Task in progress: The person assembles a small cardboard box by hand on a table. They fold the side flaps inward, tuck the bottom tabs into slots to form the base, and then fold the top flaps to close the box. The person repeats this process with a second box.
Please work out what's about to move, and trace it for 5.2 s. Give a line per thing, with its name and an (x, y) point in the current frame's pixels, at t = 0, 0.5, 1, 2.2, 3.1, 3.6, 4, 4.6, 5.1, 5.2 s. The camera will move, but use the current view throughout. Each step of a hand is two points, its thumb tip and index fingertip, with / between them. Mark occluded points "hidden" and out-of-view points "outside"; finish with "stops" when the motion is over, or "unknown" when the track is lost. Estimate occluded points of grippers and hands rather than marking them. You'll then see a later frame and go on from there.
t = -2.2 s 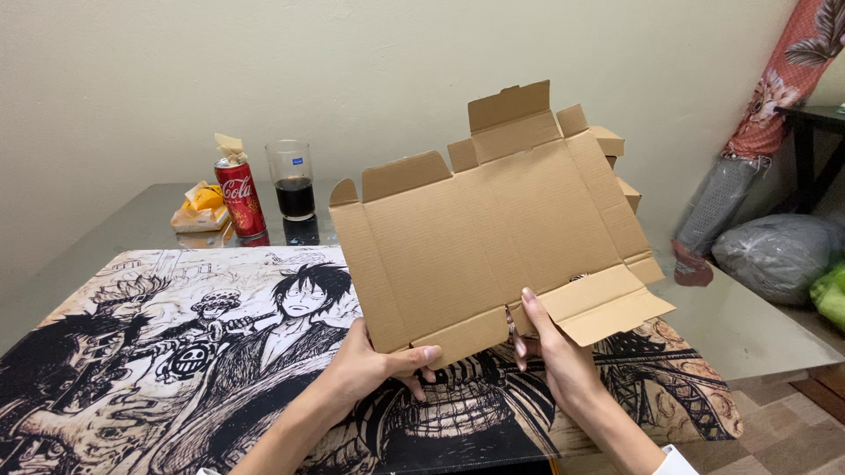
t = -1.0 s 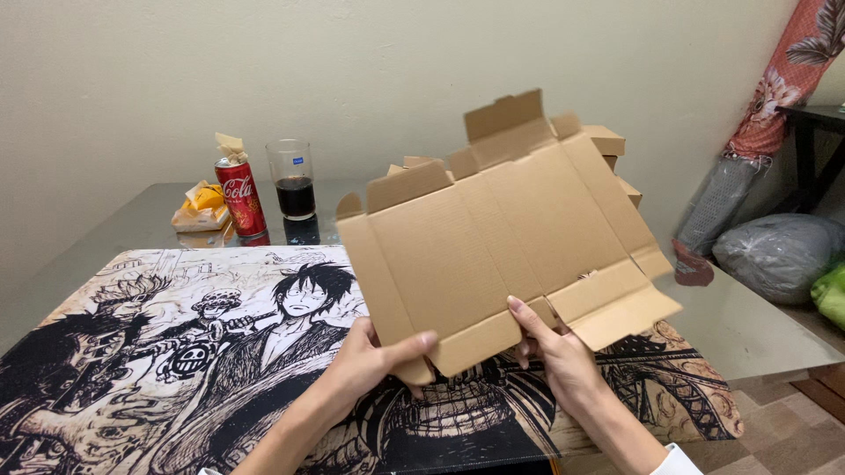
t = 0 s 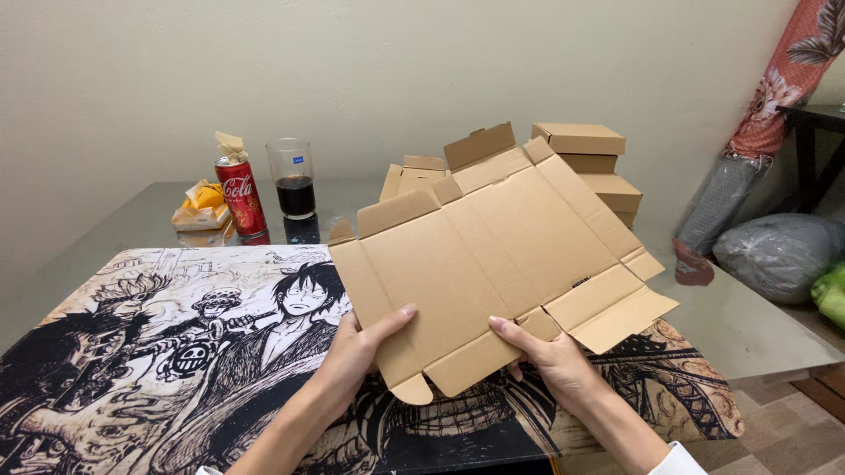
flat brown cardboard box blank: (486, 259) (469, 262) (468, 248) (478, 227) (466, 223) (469, 222) (470, 220) (463, 202) stops
left hand: (412, 316)/(411, 306) (434, 346)/(428, 325) (436, 344)/(428, 331) (431, 345)/(427, 338) (414, 320)/(402, 301) (431, 335)/(427, 328) (413, 321)/(415, 317) (408, 316)/(407, 321) (431, 340)/(431, 328) (434, 344)/(433, 332)
right hand: (496, 331)/(498, 335) (506, 317)/(508, 306) (502, 320)/(498, 323) (496, 334)/(489, 317) (514, 312)/(508, 297) (531, 299)/(526, 299) (532, 299)/(527, 294) (523, 304)/(519, 287) (540, 298)/(528, 292) (540, 298)/(530, 294)

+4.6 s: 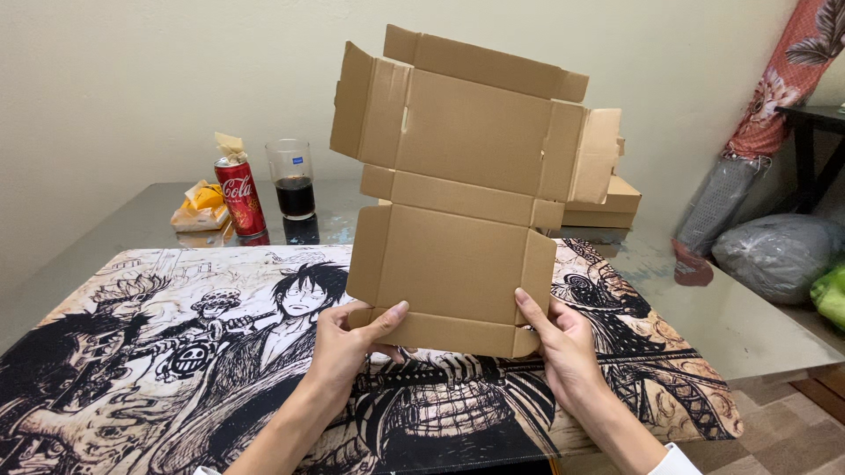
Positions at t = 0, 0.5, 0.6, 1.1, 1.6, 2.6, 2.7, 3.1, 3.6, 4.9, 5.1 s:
flat brown cardboard box blank: (462, 202) (466, 200) (466, 200) (456, 222) (451, 206) (454, 208) (455, 206) (458, 200) (446, 196) (439, 179) (443, 179)
left hand: (407, 316)/(407, 321) (430, 340)/(430, 327) (433, 344)/(433, 332) (435, 344)/(434, 336) (422, 330)/(424, 325) (426, 332)/(428, 329) (425, 329)/(428, 322) (414, 322)/(420, 327) (409, 320)/(413, 317) (414, 321)/(412, 314) (419, 325)/(416, 319)
right hand: (522, 304)/(519, 287) (539, 298)/(528, 292) (539, 298)/(530, 294) (533, 298)/(528, 289) (528, 301)/(524, 290) (532, 300)/(528, 293) stops

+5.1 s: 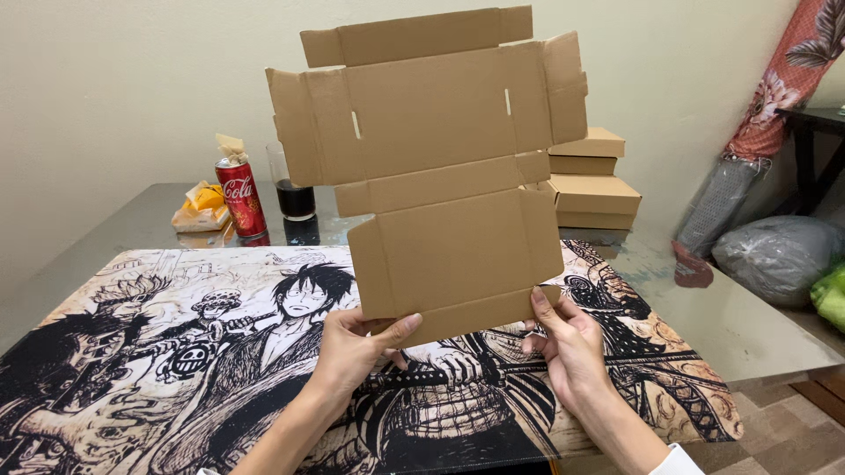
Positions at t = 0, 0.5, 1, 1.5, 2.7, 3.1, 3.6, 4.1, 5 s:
flat brown cardboard box blank: (444, 181) (441, 192) (449, 193) (423, 247) (407, 232) (396, 259) (400, 238) (397, 242) (362, 243)
left hand: (419, 326)/(417, 320) (427, 339)/(426, 325) (427, 336)/(428, 331) (451, 377)/(441, 333) (448, 358)/(437, 354) (451, 371)/(442, 397) (428, 337)/(424, 349) (431, 342)/(425, 358) (434, 341)/(430, 364)
right hand: (536, 303)/(534, 295) (540, 300)/(538, 288) (524, 307)/(526, 302) (544, 296)/(548, 296) (495, 340)/(487, 322) (513, 312)/(508, 310) (503, 320)/(495, 320) (508, 321)/(498, 314) (509, 317)/(514, 336)

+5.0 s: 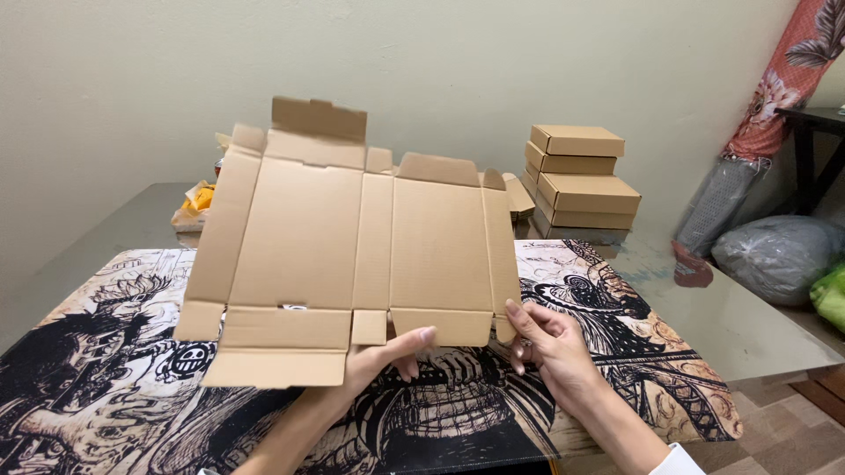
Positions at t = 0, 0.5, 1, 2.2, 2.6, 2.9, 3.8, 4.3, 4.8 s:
flat brown cardboard box blank: (362, 243) (376, 258) (441, 241) (481, 253) (482, 255) (481, 251) (455, 232) (455, 237) (482, 249)
left hand: (434, 340)/(430, 363) (390, 320)/(421, 331) (311, 282)/(365, 307) (413, 328)/(407, 314) (434, 351)/(421, 319) (436, 350)/(426, 322) (442, 369)/(431, 324) (443, 372)/(432, 326) (452, 379)/(446, 339)
right hand: (509, 317)/(514, 335) (513, 313)/(514, 318) (561, 295)/(560, 304) (531, 298)/(542, 315) (507, 316)/(512, 311) (493, 332)/(492, 322) (495, 330)/(482, 332) (499, 328)/(489, 328) (523, 319)/(523, 323)

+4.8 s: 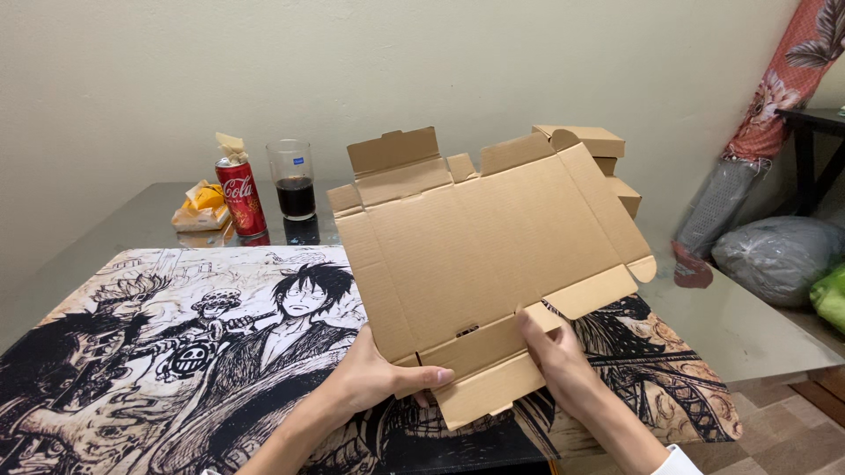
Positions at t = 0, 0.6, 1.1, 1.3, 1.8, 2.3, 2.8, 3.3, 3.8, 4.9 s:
flat brown cardboard box blank: (483, 249) (473, 256) (471, 273) (471, 274) (470, 279) (468, 280) (464, 284) (465, 287) (463, 285) (415, 221)
left hand: (453, 380)/(446, 340) (396, 307)/(393, 298) (410, 319)/(410, 312) (420, 324)/(415, 318) (414, 324)/(405, 313) (411, 323)/(405, 306) (407, 326)/(402, 312) (407, 330)/(403, 309) (406, 325)/(401, 306) (409, 315)/(436, 330)
right hand: (524, 320)/(524, 324) (498, 330)/(497, 307) (523, 307)/(524, 291) (531, 301)/(526, 298) (518, 313)/(521, 301) (536, 298)/(534, 296) (550, 294)/(556, 295) (576, 289)/(573, 282) (536, 304)/(536, 295) (476, 372)/(473, 329)

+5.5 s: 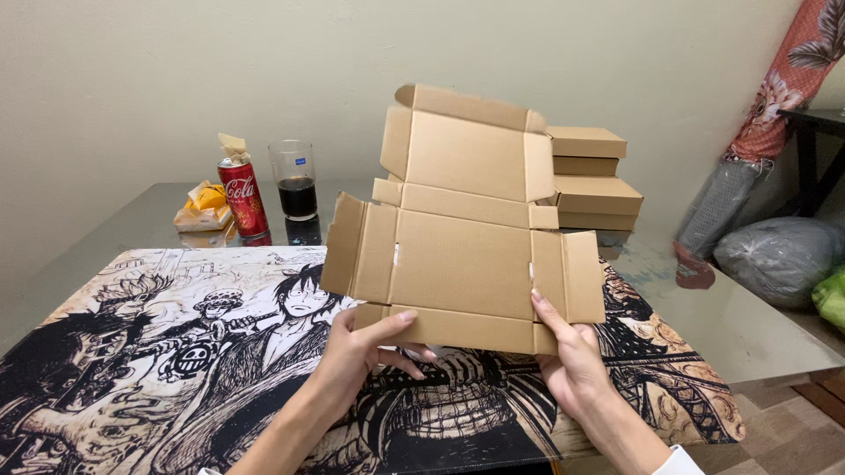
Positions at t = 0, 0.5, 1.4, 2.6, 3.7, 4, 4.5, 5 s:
flat brown cardboard box blank: (465, 219) (466, 222) (435, 211) (419, 274) (396, 261) (406, 267) (417, 277) (398, 262)
left hand: (415, 323)/(393, 315) (425, 337)/(424, 324) (411, 322)/(405, 318) (387, 303)/(398, 312) (374, 297)/(389, 301) (378, 300)/(393, 302) (376, 309)/(388, 300) (373, 297)/(393, 312)
right hand: (536, 304)/(537, 297) (547, 298)/(555, 301) (518, 310)/(507, 307) (560, 299)/(555, 285) (520, 315)/(512, 283) (540, 304)/(537, 281) (539, 310)/(554, 281) (534, 309)/(540, 275)

